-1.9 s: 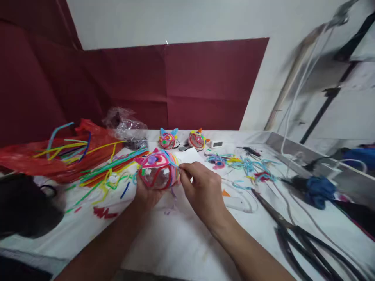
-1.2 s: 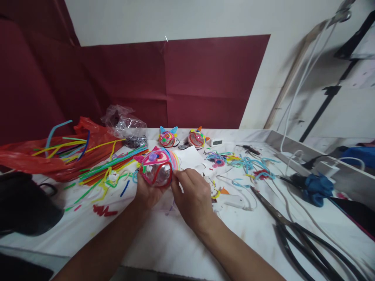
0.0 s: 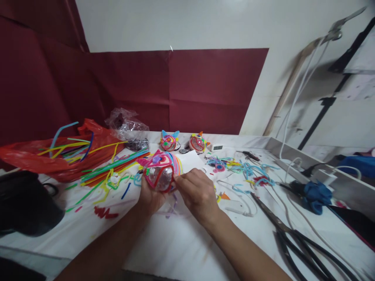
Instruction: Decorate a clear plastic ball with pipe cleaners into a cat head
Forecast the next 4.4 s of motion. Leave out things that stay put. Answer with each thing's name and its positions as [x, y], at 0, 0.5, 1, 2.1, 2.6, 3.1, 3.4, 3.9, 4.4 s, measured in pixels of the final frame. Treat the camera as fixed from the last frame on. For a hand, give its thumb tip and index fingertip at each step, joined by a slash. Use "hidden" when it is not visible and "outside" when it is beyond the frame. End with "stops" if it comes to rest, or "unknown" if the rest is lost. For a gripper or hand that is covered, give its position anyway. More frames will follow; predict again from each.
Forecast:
clear plastic ball decorated with pipe cleaners: [161, 172] [162, 172] [163, 172] [177, 176] [178, 177] [179, 178] [180, 182] stops
left hand: [148, 167]/[160, 168] [148, 167]/[163, 166] [150, 166]/[166, 164] [163, 174]/[167, 161] [165, 178]/[163, 161] [167, 183]/[164, 157] [168, 189]/[167, 159] [170, 195]/[172, 167] [167, 190]/[172, 166]
right hand: [175, 180]/[172, 181] [176, 180]/[171, 179] [177, 178]/[173, 178] [196, 184]/[189, 182] [200, 185]/[193, 179] [201, 185]/[195, 180] [200, 185]/[196, 179] [198, 187]/[194, 181] [199, 186]/[193, 180]

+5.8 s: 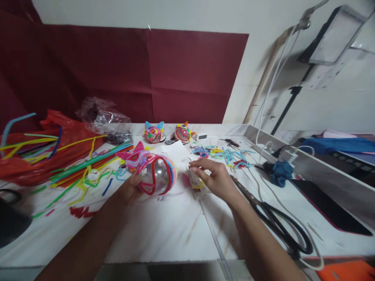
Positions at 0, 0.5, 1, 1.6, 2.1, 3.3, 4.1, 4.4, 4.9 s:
clear plastic ball decorated with pipe cleaners: [156, 174] hidden hidden [146, 172] stops
white hot glue gun: [197, 184] [196, 181] [206, 174] [195, 177] [191, 178] [188, 181] [187, 183] [188, 185] [189, 189]
right hand: [193, 168]/[187, 167] [214, 192]/[203, 184] [218, 188]/[210, 184] [204, 194]/[203, 199] [200, 192]/[197, 197] [197, 195]/[186, 197] [194, 195]/[186, 201] [195, 195]/[189, 203] [200, 204]/[187, 198]

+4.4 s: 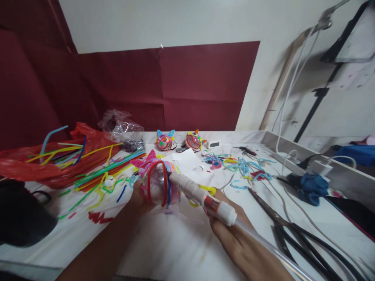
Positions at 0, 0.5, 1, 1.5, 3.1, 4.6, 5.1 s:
clear plastic ball decorated with pipe cleaners: [159, 183] [160, 183] [159, 183] [159, 183] [164, 184] [168, 191] [169, 191]
white hot glue gun: [202, 197] [203, 202] [202, 204] [199, 203] [205, 188] [208, 196] [208, 196]
right hand: [210, 209]/[203, 217] [216, 220]/[202, 212] [208, 215]/[194, 201] [206, 215]/[206, 220] [218, 197]/[206, 189] [179, 184]/[180, 177] [180, 188]/[181, 176]

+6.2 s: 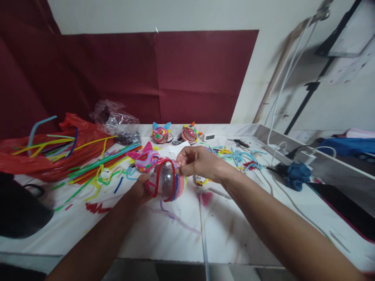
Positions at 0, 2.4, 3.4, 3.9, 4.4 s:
clear plastic ball decorated with pipe cleaners: [165, 180] [165, 171] [158, 164] [151, 160] [145, 158]
curved purple pipe cleaner: hidden [173, 194] [173, 194] [170, 204] [168, 203]
right hand: [178, 176]/[179, 165] [183, 172]/[180, 162] [171, 181]/[176, 166] [178, 184]/[174, 190] unknown

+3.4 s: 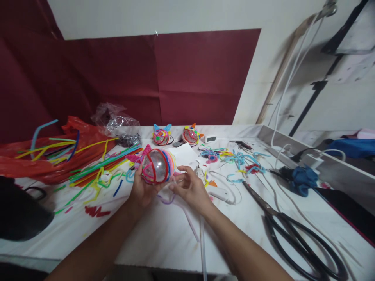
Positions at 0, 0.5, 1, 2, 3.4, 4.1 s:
clear plastic ball decorated with pipe cleaners: [157, 167] [150, 163] [144, 161] [157, 168] [175, 169] [174, 176]
curved purple pipe cleaner: [166, 201] [166, 211] [166, 210] stops
long pale lilac pipe cleaner: [190, 223] [190, 223] [184, 226] [172, 232] stops
left hand: [143, 164]/[157, 159] [135, 160]/[147, 153] [128, 159]/[143, 151] [139, 165]/[154, 158] [154, 179]/[154, 153] [158, 188]/[151, 160]
right hand: [169, 186]/[175, 170] [177, 188]/[173, 195] unknown

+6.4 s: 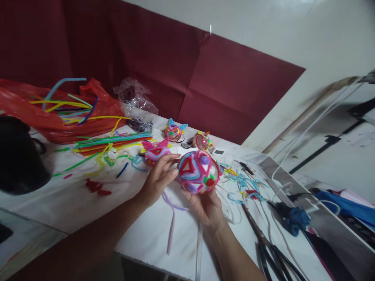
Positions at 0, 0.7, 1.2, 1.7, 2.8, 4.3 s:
clear plastic ball decorated with pipe cleaners: [198, 173] [182, 180] [178, 177] [174, 169] [175, 168] [176, 175]
left hand: [179, 171]/[179, 158] [177, 202]/[177, 152] [174, 194]/[176, 156] [179, 180]/[171, 146] [179, 179]/[170, 146] [175, 189]/[174, 153]
right hand: [210, 186]/[195, 168] [178, 203]/[191, 164] [174, 205]/[190, 161] [225, 171]/[220, 167] [244, 168]/[249, 171] [257, 188]/[250, 186]

